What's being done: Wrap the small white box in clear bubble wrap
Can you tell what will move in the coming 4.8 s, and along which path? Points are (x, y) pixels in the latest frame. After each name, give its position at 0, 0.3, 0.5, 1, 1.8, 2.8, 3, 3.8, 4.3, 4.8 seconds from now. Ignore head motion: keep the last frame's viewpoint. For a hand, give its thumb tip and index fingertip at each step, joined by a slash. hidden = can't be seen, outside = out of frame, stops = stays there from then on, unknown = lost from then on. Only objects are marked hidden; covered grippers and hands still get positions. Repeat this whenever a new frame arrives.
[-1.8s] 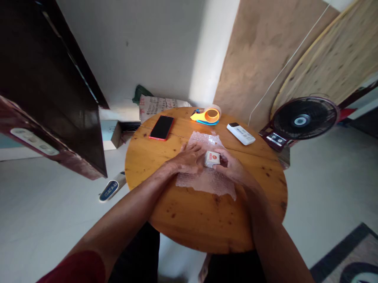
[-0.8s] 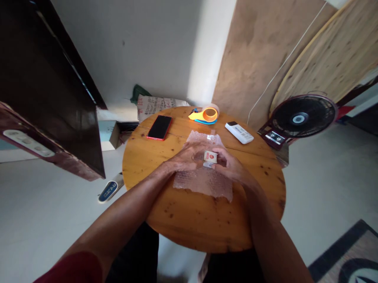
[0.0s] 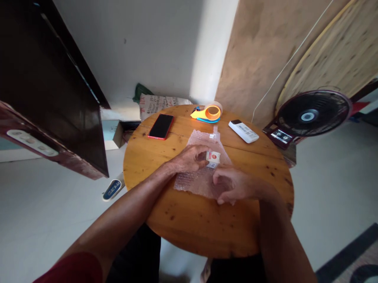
clear bubble wrap sheet: (204, 167) (205, 165) (207, 162) (212, 156) (214, 157) (211, 155) (207, 155) (207, 154) (210, 153) (213, 153)
left hand: (209, 164)/(216, 155) (210, 164)/(217, 156) (215, 161)/(218, 156) (214, 164)/(215, 158) (214, 160)/(205, 159) (210, 155)/(204, 157) (198, 151)/(197, 152) (196, 155)/(193, 157) (198, 153)/(195, 154) (206, 152)/(203, 153)
right hand: (218, 201)/(219, 186) (216, 190)/(215, 191) (218, 179)/(216, 184) (222, 159)/(220, 159) (225, 161)/(224, 164) (214, 164)/(211, 162) (213, 164)/(211, 162) stops

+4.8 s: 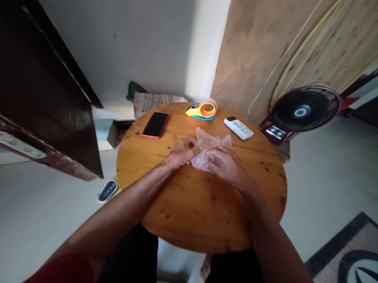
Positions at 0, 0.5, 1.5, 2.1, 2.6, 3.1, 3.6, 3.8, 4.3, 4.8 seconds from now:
clear bubble wrap sheet: (207, 150) (211, 150) (214, 150) (218, 155) stops
left hand: (201, 150)/(197, 150) (207, 158)/(208, 157) (203, 166)/(212, 166) (207, 164)/(214, 164) (209, 166)/(214, 168) (205, 166)/(214, 162) (208, 163)/(213, 163) (209, 163)/(213, 164) (210, 164)/(213, 164) (211, 165)/(215, 164)
right hand: (207, 164)/(205, 158) (207, 164)/(206, 156) (207, 165)/(208, 142) (225, 161)/(223, 150) (225, 161)/(226, 164) (226, 165)/(225, 167) (226, 165)/(228, 170) (227, 166)/(228, 172) (228, 164)/(230, 172) (226, 159)/(228, 161)

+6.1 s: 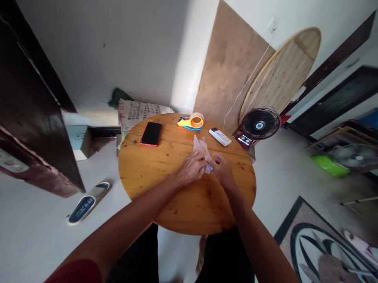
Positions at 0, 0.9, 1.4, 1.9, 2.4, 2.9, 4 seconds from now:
left hand: (204, 168)/(208, 167) (202, 162)/(205, 162) (203, 164)/(202, 163) (203, 164)/(203, 163) (203, 165)/(209, 154) (203, 166)/(208, 159) (203, 165)/(205, 157)
right hand: (209, 160)/(210, 155) (206, 166)/(204, 155) (215, 160)/(210, 154) (209, 152)/(206, 152) (206, 153)/(203, 149) (207, 149)/(207, 150) (209, 152)/(210, 153)

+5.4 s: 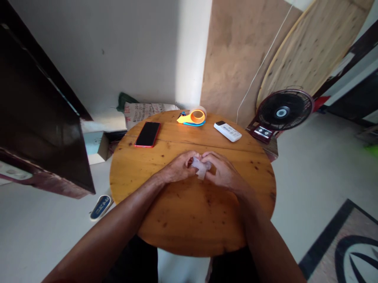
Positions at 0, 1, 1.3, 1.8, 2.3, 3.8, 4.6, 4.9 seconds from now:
small white box with red logo: hidden (202, 166) (199, 168) (200, 170) (200, 170) (194, 159) stops
clear bubble wrap sheet: (201, 167) (201, 166) (199, 167) (200, 169) (200, 169) (194, 159) stops
left hand: (196, 171)/(201, 164) (204, 162)/(207, 157) (204, 161)/(203, 158) (206, 168)/(205, 162) (205, 170)/(206, 163) (197, 150)/(195, 153) (197, 151)/(195, 149) (197, 152)/(194, 148)
right hand: (205, 171)/(201, 165) (203, 167)/(201, 160) (205, 165)/(201, 157) (214, 155)/(211, 159) (212, 156)/(208, 159) (199, 163)/(197, 153) (202, 163)/(195, 157) (202, 165)/(194, 159)

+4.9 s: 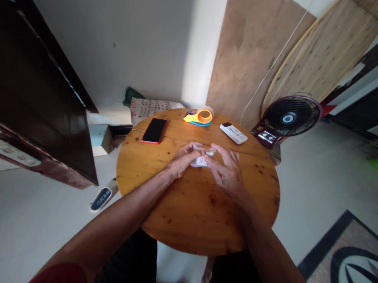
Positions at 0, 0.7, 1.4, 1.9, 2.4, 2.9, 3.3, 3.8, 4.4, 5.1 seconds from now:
small white box with red logo: (201, 160) (211, 159) (209, 159) (208, 159) (209, 158) (209, 161) (208, 162) (207, 163) (210, 167) (210, 165)
clear bubble wrap sheet: (201, 159) (211, 158) (209, 158) (208, 158) (209, 157) (208, 161) (208, 161) (206, 163) (209, 168) (209, 167)
left hand: (207, 152)/(203, 147) (213, 164)/(210, 149) (212, 163)/(208, 140) (211, 165)/(208, 140) (211, 158)/(207, 140) (207, 149)/(208, 145) (211, 158)/(207, 146) (211, 160)/(207, 146) (210, 158)/(208, 150) (205, 157)/(205, 152)
right hand: (211, 165)/(203, 158) (212, 163)/(219, 144) (216, 162)/(219, 145) (213, 164)/(210, 156) (214, 163)/(217, 145) (216, 159)/(218, 148) (215, 160)/(216, 148) (214, 160)/(214, 150) (215, 161)/(214, 153) (222, 157)/(218, 153)

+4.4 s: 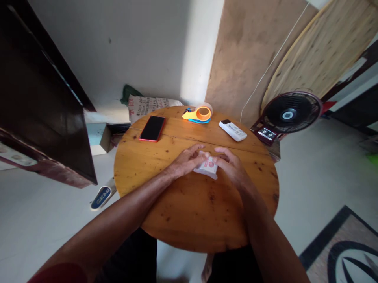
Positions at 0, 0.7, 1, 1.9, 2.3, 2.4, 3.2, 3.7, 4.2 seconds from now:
left hand: (208, 156)/(206, 148) (204, 155)/(203, 149) (206, 158)/(203, 152) (210, 162)/(209, 161) (212, 162)/(209, 160) stops
right hand: (214, 159)/(213, 150) (221, 154)/(216, 151) (222, 154)/(217, 151) (211, 149)/(209, 147) (212, 149)/(210, 147) (212, 151)/(209, 147) (212, 152)/(209, 150) (214, 153)/(208, 150) (216, 155)/(208, 150)

